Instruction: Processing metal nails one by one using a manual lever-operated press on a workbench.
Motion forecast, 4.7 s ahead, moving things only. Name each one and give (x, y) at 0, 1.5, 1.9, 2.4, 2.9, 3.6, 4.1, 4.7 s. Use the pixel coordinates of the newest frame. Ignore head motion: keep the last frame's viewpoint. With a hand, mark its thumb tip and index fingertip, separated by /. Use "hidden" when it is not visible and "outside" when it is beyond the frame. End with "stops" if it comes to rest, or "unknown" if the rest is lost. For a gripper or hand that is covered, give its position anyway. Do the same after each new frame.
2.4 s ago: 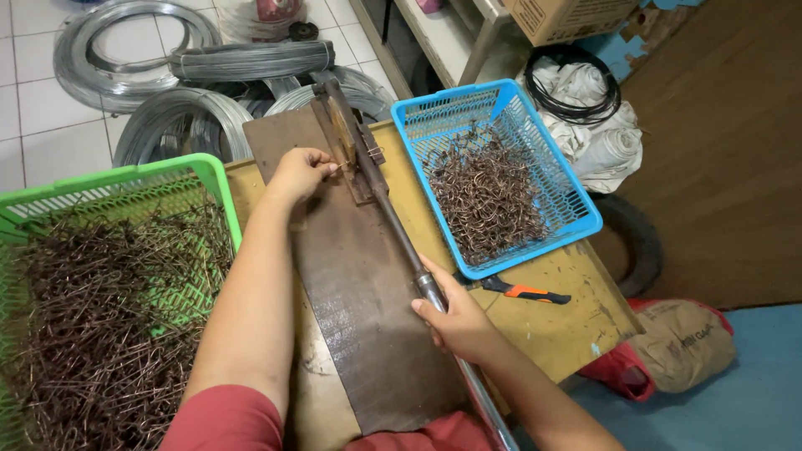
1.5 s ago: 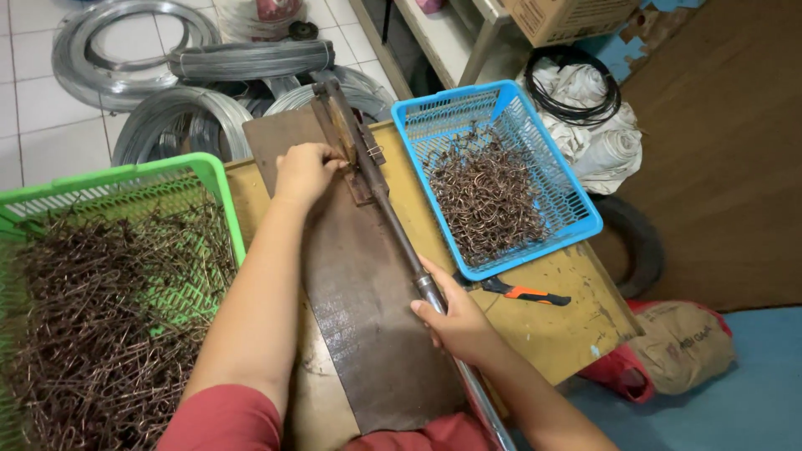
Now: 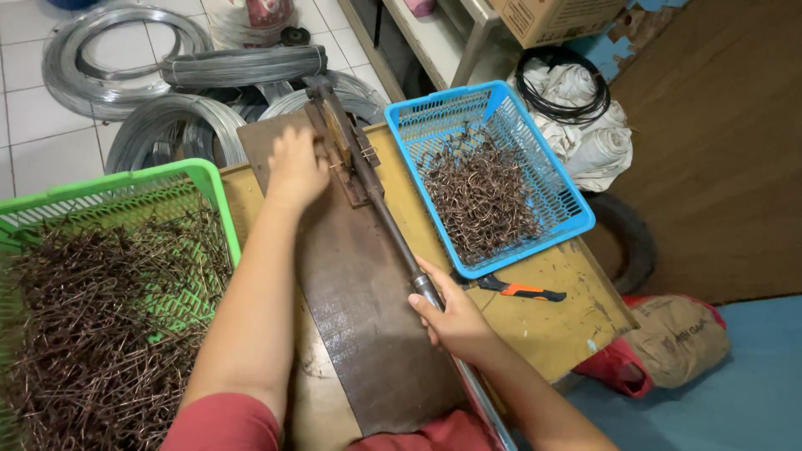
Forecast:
left hand: (322, 160)/(318, 143) (452, 254)/(469, 214) (457, 251)/(470, 206) (326, 169)/(304, 140) (336, 174)/(336, 170) (344, 183)/(343, 176) (374, 170)/(386, 154) (267, 227)/(255, 208)
right hand: (415, 297)/(417, 259) (419, 305)/(422, 303) (412, 302)/(419, 301) (406, 309)/(420, 296) (430, 294)/(431, 241) (421, 307)/(419, 263) (418, 309)/(413, 268) (407, 308)/(409, 260)

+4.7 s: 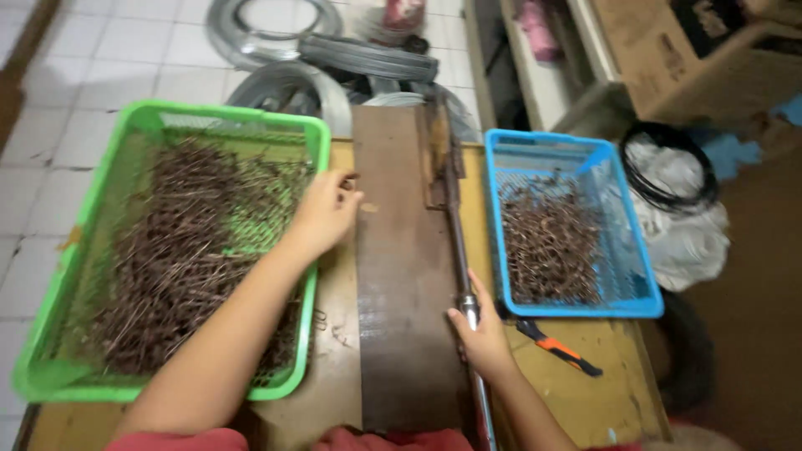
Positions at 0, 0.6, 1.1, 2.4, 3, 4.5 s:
long metal press lever: (466, 298) (469, 296) (470, 294) (504, 254) (487, 275) (477, 286)
bent copper-colored nail: hidden hidden (274, 187) (410, 162) (433, 161) (437, 161)
left hand: (359, 194)/(355, 175) (293, 221)/(282, 210) (286, 197)/(284, 190) (401, 155)/(395, 156) (428, 156)/(421, 162) (433, 157)/(431, 164)
right hand: (452, 311)/(469, 270) (452, 309)/(470, 266) (453, 307)/(473, 264) (492, 283)/(499, 228) (471, 302)/(485, 252) (463, 304)/(480, 265)

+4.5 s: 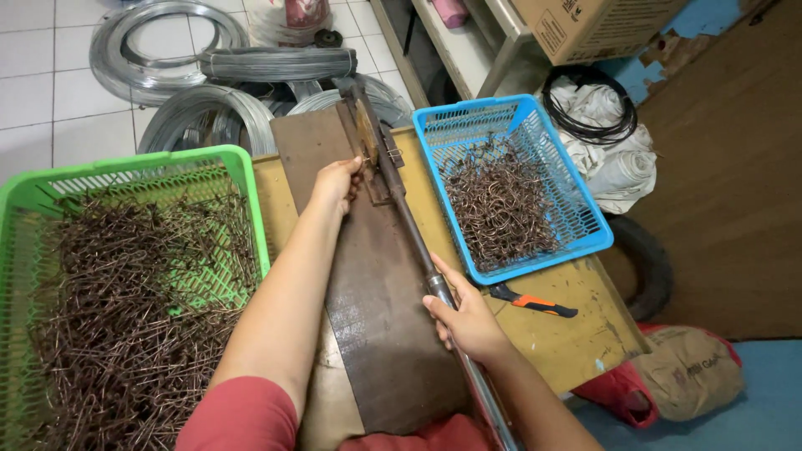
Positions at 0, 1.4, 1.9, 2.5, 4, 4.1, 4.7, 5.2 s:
bent copper-colored nail: (367, 159) hidden hidden hidden (384, 174) (386, 175) (390, 185) hidden
left hand: (362, 157)/(362, 165) (473, 239)/(478, 198) (476, 238)/(485, 194) (450, 218)/(457, 181) (375, 191)/(380, 184) (379, 193)/(384, 186) (377, 200)/(381, 196) (406, 178)/(419, 168)
right hand: (426, 301)/(433, 256) (432, 312)/(433, 308) (436, 311)/(433, 305) (425, 301)/(428, 298) (426, 304)/(437, 267) (426, 303)/(435, 267) (428, 301)/(433, 270) (426, 305)/(430, 273)

